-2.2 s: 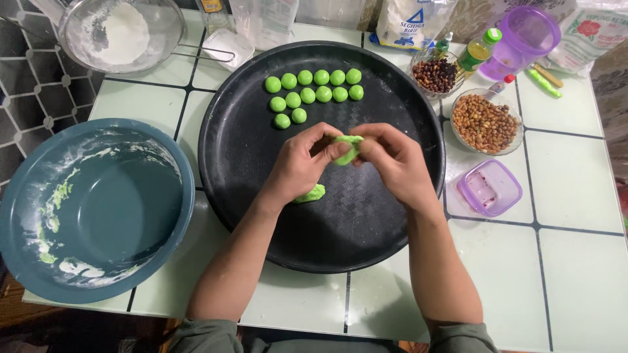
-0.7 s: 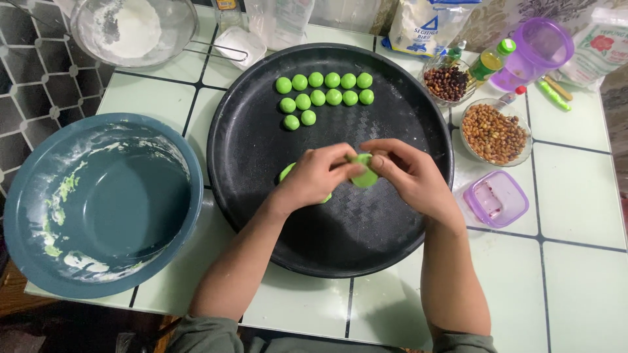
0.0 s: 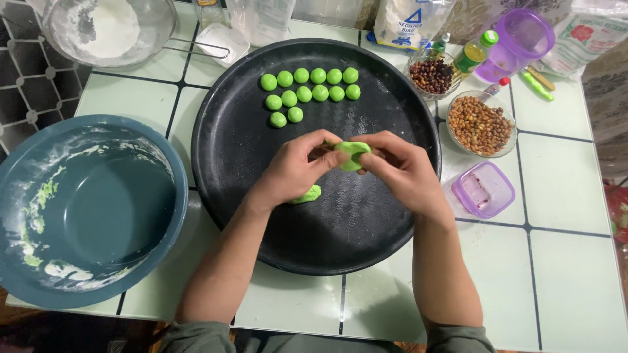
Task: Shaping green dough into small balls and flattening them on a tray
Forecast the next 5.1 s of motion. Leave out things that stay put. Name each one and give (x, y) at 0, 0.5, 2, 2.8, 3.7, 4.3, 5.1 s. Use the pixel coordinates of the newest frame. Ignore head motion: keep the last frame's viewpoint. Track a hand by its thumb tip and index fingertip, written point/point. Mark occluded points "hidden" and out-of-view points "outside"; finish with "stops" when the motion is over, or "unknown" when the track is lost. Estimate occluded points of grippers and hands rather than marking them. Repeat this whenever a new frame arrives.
left hand: (346, 154)/(346, 150) (352, 167)/(349, 150) (338, 145)/(343, 146) (343, 151)/(348, 130) (350, 157)/(348, 149) (337, 155)/(339, 139) (337, 151)/(341, 138)
right hand: (363, 155)/(355, 139) (375, 145)/(369, 138) (366, 159)/(360, 147) (362, 155)/(357, 141) (357, 159)/(356, 135) (381, 140)/(380, 133) (363, 156)/(363, 142)

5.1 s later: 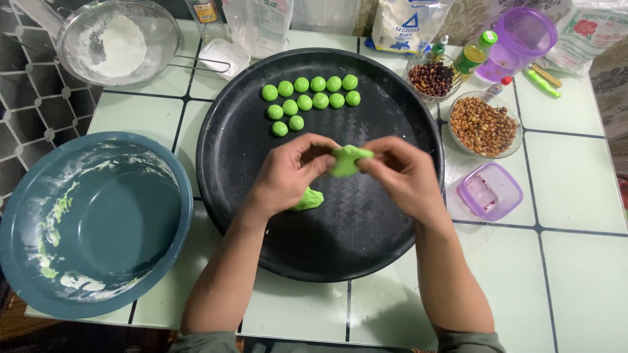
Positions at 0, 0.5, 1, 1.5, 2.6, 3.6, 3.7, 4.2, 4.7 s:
small piece of green dough: (347, 161) (350, 177) (351, 168) (341, 179) (348, 171) (327, 151) (329, 153) (316, 153) (338, 155)
left hand: (334, 159)/(337, 147) (346, 168)/(347, 159) (342, 167)/(345, 149) (345, 167)/(342, 163) (339, 164)/(340, 154) (308, 130)/(339, 120) (312, 132)/(339, 120) (308, 135)/(325, 110) (337, 155)/(341, 131)
right hand: (360, 163)/(360, 149) (360, 169)/(355, 146) (372, 155)/(368, 146) (354, 174)/(353, 137) (366, 155)/(360, 146) (337, 181)/(324, 159) (342, 177)/(328, 158) (343, 172)/(337, 150) (359, 155)/(358, 142)

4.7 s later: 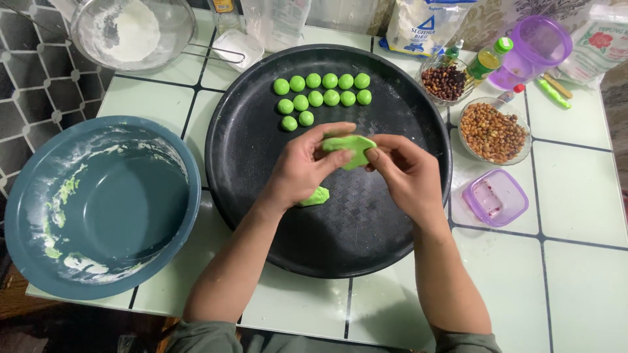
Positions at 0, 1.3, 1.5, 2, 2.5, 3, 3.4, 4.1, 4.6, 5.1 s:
small piece of green dough: (350, 150) (349, 176) (350, 167) (352, 161) (356, 154) (364, 157) (357, 162) (365, 164) (362, 168) (360, 174)
left hand: (350, 150)/(355, 126) (357, 167)/(358, 149) (348, 153)/(348, 146) (340, 158)/(347, 131) (330, 144)/(340, 133) (345, 155)/(353, 131) (342, 144)/(346, 144) (339, 136)/(345, 140) (341, 140)/(346, 141) (336, 142)/(341, 144)
right hand: (372, 151)/(371, 138) (360, 169)/(356, 147) (362, 168)/(357, 153) (368, 161)/(366, 142) (379, 146)/(374, 133) (388, 140)/(379, 131) (373, 155)/(366, 149) (397, 150)/(388, 145) (396, 145)/(388, 144) (391, 146)/(382, 147)

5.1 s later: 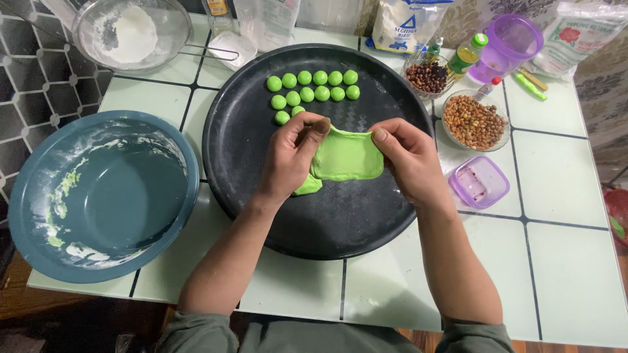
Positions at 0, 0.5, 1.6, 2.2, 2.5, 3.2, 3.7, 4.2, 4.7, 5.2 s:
small piece of green dough: (347, 155) (365, 146) (312, 147) (321, 159) (337, 152) (360, 146) (367, 142) (332, 149) (342, 160) (363, 161)
left hand: (325, 124)/(329, 127) (313, 133)/(336, 138) (253, 117)/(295, 77) (273, 116)/(314, 75) (300, 117)/(337, 84) (341, 128)/(355, 109) (315, 112)/(352, 108) (287, 117)/(335, 90) (302, 114)/(352, 86) (326, 119)/(376, 106)
right hand: (376, 129)/(368, 131) (358, 120)/(357, 122) (320, 217)/(283, 192) (333, 150)/(335, 142) (357, 127)/(357, 116) (386, 118)/(377, 115) (361, 126)/(358, 116) (327, 188)/(312, 164) (355, 145)/(355, 137) (370, 135)/(362, 127)

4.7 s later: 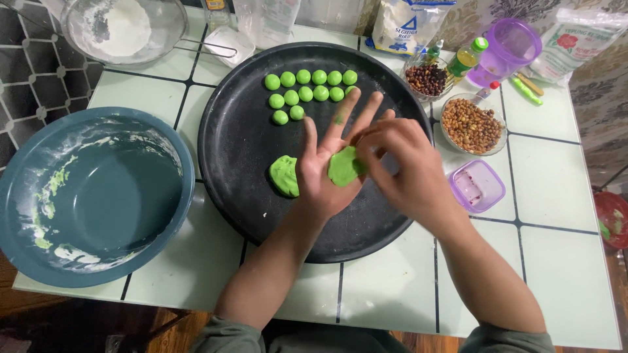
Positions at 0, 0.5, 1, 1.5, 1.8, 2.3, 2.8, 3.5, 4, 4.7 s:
small piece of green dough: (345, 166) (368, 169) (353, 170) (347, 164) hidden hidden hidden (359, 189) (365, 191) (315, 173)
left hand: (305, 118)/(356, 90) (329, 123)/(381, 112) (311, 128)/(364, 112) (303, 123)/(355, 98) (321, 127)/(371, 106) (309, 130)/(357, 104) (340, 169)/(375, 150) (374, 179)/(383, 176) (371, 200)/(370, 179) (310, 175)/(309, 173)
right hand: (359, 152)/(360, 143) (376, 143)/(368, 134) (342, 177)/(340, 155) (371, 161)/(362, 134) (319, 205)/(315, 144) (300, 232)/(296, 169) (332, 201)/(340, 138) (405, 206)/(405, 185) (372, 200)/(373, 192) (335, 169)/(327, 158)

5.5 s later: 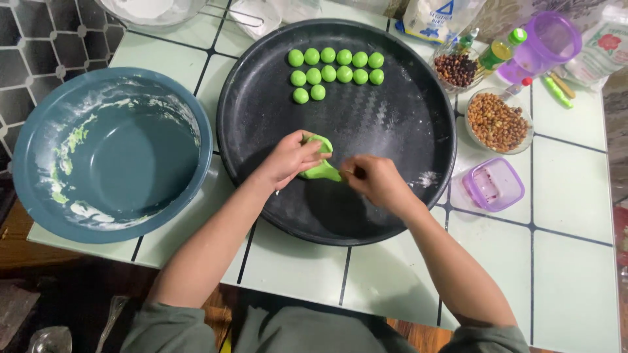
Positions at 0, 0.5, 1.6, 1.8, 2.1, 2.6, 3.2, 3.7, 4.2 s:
small piece of green dough: (320, 145) (347, 149) (347, 155) (352, 155) (354, 148) (303, 147) hidden hidden hidden
left hand: (321, 143)/(321, 138) (337, 143)/(347, 144) (344, 153)/(342, 147) (339, 155)/(340, 147) (326, 150)/(332, 143) (278, 113)/(331, 98) (299, 116)/(342, 90) (296, 111)/(348, 98) (311, 147)/(353, 99)
right hand: (345, 177)/(345, 169) (377, 162)/(373, 139) (352, 162)/(349, 146) (366, 153)/(362, 143) (381, 139)/(378, 127) (308, 216)/(305, 173) (293, 217)/(298, 146) (300, 217)/(304, 152) (302, 217)/(311, 148)

